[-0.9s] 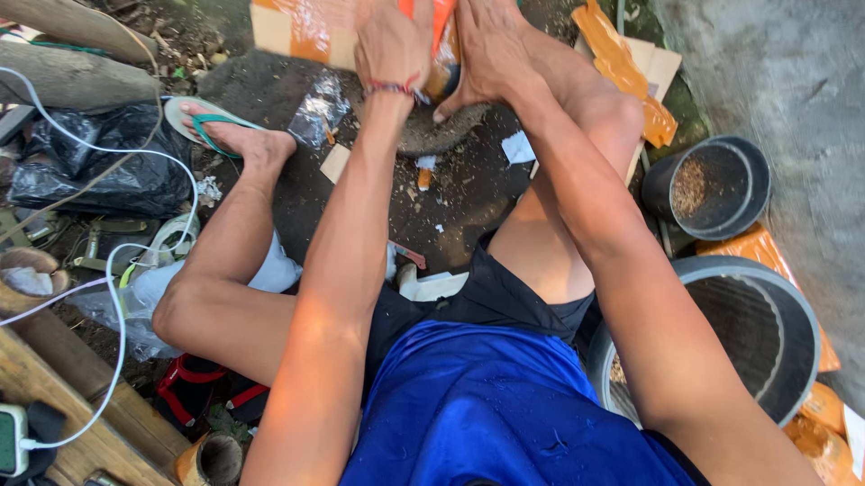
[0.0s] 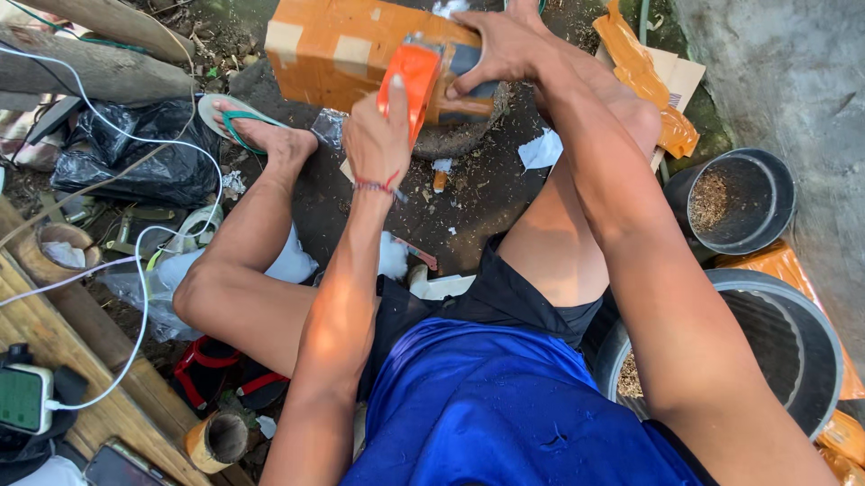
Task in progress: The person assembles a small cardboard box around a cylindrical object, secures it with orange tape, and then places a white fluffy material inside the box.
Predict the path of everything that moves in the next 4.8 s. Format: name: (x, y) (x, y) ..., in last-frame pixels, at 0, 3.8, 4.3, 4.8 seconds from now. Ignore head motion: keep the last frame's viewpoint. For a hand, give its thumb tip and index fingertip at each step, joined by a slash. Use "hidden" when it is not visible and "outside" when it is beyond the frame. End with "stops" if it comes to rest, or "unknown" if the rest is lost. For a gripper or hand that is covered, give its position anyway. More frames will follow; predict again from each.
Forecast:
orange-taped cardboard box: (365, 57) hidden (388, 41) (456, 50)
orange tape dispenser: (409, 84) (445, 45) (408, 104) (448, 33)
left hand: (397, 81)/(397, 114) outside/(416, 20) (399, 104)/(402, 129) outside/(418, 26)

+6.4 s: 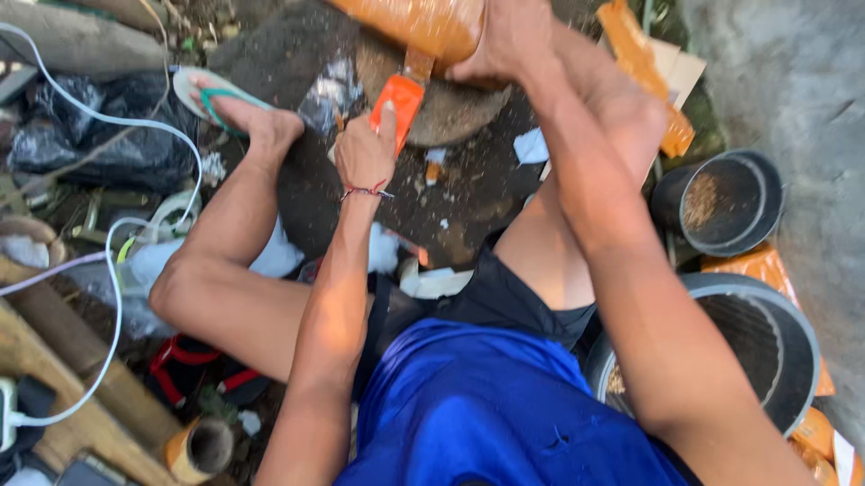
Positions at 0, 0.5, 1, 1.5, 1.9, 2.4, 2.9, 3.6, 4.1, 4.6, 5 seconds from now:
orange-taped cardboard box: (416, 22) outside (472, 41) (515, 170) (488, 222) (527, 276) (474, 196) (464, 183) (464, 180) (481, 176) (456, 283)
orange tape dispenser: (397, 108) (394, 91) (388, 123) stops
left hand: (384, 109)/(376, 132) (425, 114)/(393, 109) (494, 176)/(475, 107) (495, 279)/(481, 187) (484, 345)/(489, 284) (489, 356)/(431, 273) (420, 262)/(409, 185) (464, 298)/(404, 199) (426, 234)/(410, 213) (443, 265)/(378, 166) (440, 304)/(383, 225)
right hand: (456, 74)/(483, 1) (455, 71)/outside (513, 223)/(560, 101) (545, 307)/(558, 177) (499, 318)/(503, 253) (525, 270)/(535, 219) (470, 290)/(479, 241) (489, 250)/(490, 206) (469, 244)/(541, 140) (516, 211)/(526, 141) (509, 271)/(509, 186)

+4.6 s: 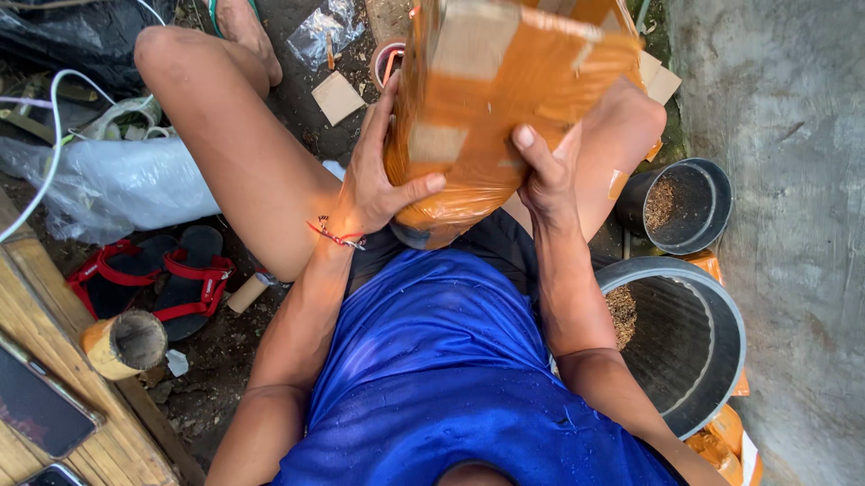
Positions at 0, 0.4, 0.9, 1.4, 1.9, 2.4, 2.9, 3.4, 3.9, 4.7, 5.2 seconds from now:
orange-taped cardboard box: (493, 101) (453, 201) (457, 188) (438, 151) (425, 138) stops
clear plastic bag of white stuffing: (122, 186) (122, 186) (122, 186) (122, 186) (122, 186) (155, 149) (218, 134) (172, 146) (172, 210) (120, 202) (126, 180)
left hand: (442, 182)/(392, 73) (433, 222)/(394, 120) (432, 222)/(403, 123) (432, 194)/(411, 136) (109, 119)/(66, 119) (204, 170)/(196, 176) (230, 176)/(237, 178) (184, 160)/(194, 153) (146, 208)/(148, 180) (194, 180)/(113, 169) (205, 182)/(170, 161)
right hand: (523, 138)/(538, 81) (508, 192)/(518, 116) (468, 228)/(496, 137) (445, 192)/(482, 120) (423, 146)/(438, 85) (269, 207)/(240, 170) (247, 154)/(250, 151) (206, 144)/(147, 113) (212, 172)/(220, 155) (193, 182)/(144, 146) (200, 187)/(180, 170)

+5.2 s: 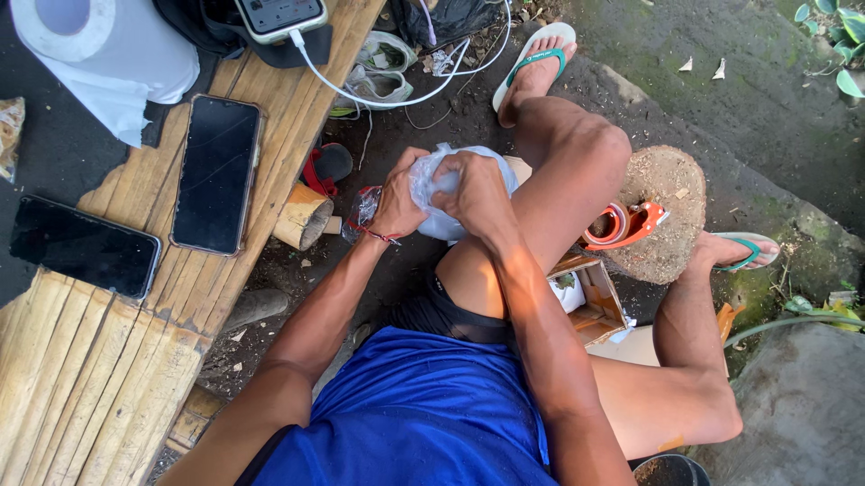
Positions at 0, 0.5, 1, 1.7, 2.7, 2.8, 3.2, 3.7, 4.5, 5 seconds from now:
clear plastic bag of white stuffing: (453, 189) (412, 146) (432, 195) stops
white fluffy stuffing wad: hidden (470, 242) (642, 370) (536, 385) (600, 346) (597, 345) (611, 361) (606, 344) hidden hidden
left hand: (440, 195)/(441, 166) (382, 131)/(369, 128) (445, 214)/(430, 190) (553, 372)/(559, 367) (554, 357)/(574, 339) (562, 353)/(579, 327) (560, 353)/(563, 329) (555, 359)/(545, 334) (558, 377)/(551, 372) (564, 379)/(554, 377)
right hand: (440, 199)/(443, 179) (484, 252)/(472, 242) (652, 397)/(658, 368) (551, 386)/(553, 374) (606, 355)/(626, 364) (603, 354)/(622, 363) (615, 367)/(633, 374) (608, 357)/(625, 362) (539, 326)/(546, 330) (558, 329)/(558, 325)

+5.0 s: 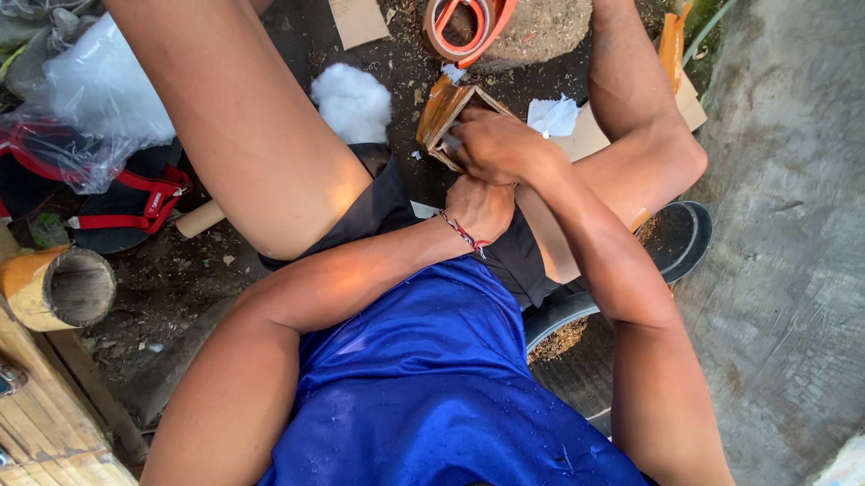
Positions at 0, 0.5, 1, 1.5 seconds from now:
small white stuffing tuft: hidden (468, 184) (431, 136) (431, 113)
left hand: (507, 195)/(499, 198) (450, 190)/(466, 131) (441, 139)/(432, 130) (424, 120)/(415, 98)
right hand: (462, 153)/(465, 147) (503, 158)/(496, 142) (525, 164)/(525, 170) (486, 174)/(464, 161)

